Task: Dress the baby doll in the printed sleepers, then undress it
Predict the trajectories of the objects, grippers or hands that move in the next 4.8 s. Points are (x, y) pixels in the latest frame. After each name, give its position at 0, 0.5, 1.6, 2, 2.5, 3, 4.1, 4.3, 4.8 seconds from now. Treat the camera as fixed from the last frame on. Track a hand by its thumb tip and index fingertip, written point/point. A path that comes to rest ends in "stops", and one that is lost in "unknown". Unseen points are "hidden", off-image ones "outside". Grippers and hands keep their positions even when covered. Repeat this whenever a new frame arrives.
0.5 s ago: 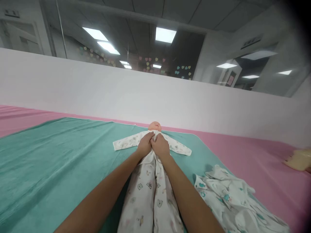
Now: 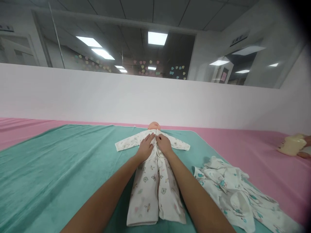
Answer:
white printed baby shirt: (155, 142) (156, 142) (155, 142) (154, 141) (154, 142) (155, 142) (134, 147) stops
left hand: (151, 145)/(155, 134) (150, 146)/(157, 133) (150, 145)/(158, 138) (148, 148)/(155, 145) (153, 151)/(156, 144) (151, 152)/(157, 148) (117, 145)/(117, 143) (120, 145)/(119, 141) (127, 145)/(124, 145)
right hand: (158, 136)/(158, 141) (159, 135)/(159, 140) (161, 138)/(162, 136) (154, 150)/(157, 150) (159, 150)/(160, 153) (161, 146)/(160, 149) (188, 147)/(187, 148) (180, 144)/(179, 141) (140, 143)/(141, 138)

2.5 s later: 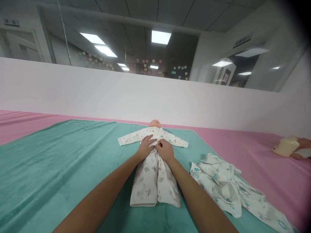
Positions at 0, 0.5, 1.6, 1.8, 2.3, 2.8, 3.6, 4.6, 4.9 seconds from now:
white printed baby shirt: (155, 137) (156, 137) (136, 142) (136, 141) (135, 142) (133, 143) (138, 143) (136, 146) (175, 145)
left hand: (153, 146)/(156, 140) (152, 147)/(157, 143) (120, 139)/(120, 138) (123, 140)/(122, 136) (129, 140)/(126, 140) (125, 138)/(126, 139) (117, 140)/(119, 139) (123, 137)/(123, 134) (139, 135)/(140, 132)
right hand: (159, 145)/(160, 148) (161, 141)/(160, 144) (186, 144)/(185, 145) (179, 140)/(178, 138) (142, 139)/(142, 134) (139, 135)/(134, 133) (144, 129)/(149, 128) (157, 132)/(156, 129) (181, 147)/(182, 142)

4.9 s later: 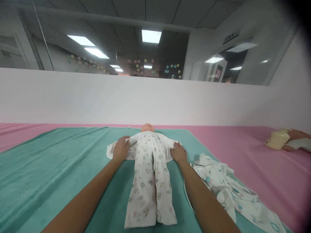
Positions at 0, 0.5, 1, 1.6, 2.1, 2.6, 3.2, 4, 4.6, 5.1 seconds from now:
baby doll: (148, 145) (149, 146) (148, 144) (144, 144) (141, 145) (144, 146) (142, 149) stops
white printed baby shirt: (168, 148) (171, 148) (170, 147) (168, 147) (167, 148) (165, 150) (163, 157) stops
white printed baby pants: (152, 177) (152, 177) (152, 177) (152, 177) (152, 177) (152, 177) (141, 176) (142, 187) (142, 193) (144, 195)
left hand: (128, 142)/(129, 138) (162, 142)/(159, 141) (163, 143)/(163, 139) (154, 137)/(156, 135) (153, 137)/(154, 134) (144, 138)/(143, 135) (134, 143)/(131, 142) (135, 160)/(131, 149) (132, 162)/(130, 163) (129, 178)/(129, 169)
right hand: (173, 149)/(175, 144) (178, 146)/(180, 143) (171, 143)/(170, 139) (183, 144)/(181, 141) (182, 145)/(179, 142) (173, 141)/(175, 136) (150, 147)/(152, 141) (151, 149)/(153, 143) (153, 153)/(156, 157) (155, 178)/(157, 168)

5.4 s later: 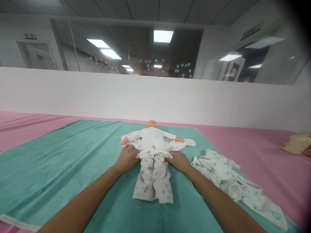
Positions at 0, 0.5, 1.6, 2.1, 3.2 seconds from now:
white printed baby pants: (154, 175) (153, 175) (154, 177) (155, 182) (150, 194)
left hand: (140, 157)/(138, 159) (143, 166)/(143, 159) (147, 167)/(141, 168) (149, 170)/(150, 169) (147, 193)/(147, 188)
right hand: (165, 158)/(170, 160) (166, 165)/(166, 161) (162, 169)/(170, 171) (162, 173)/(165, 170) (156, 188)/(156, 192)

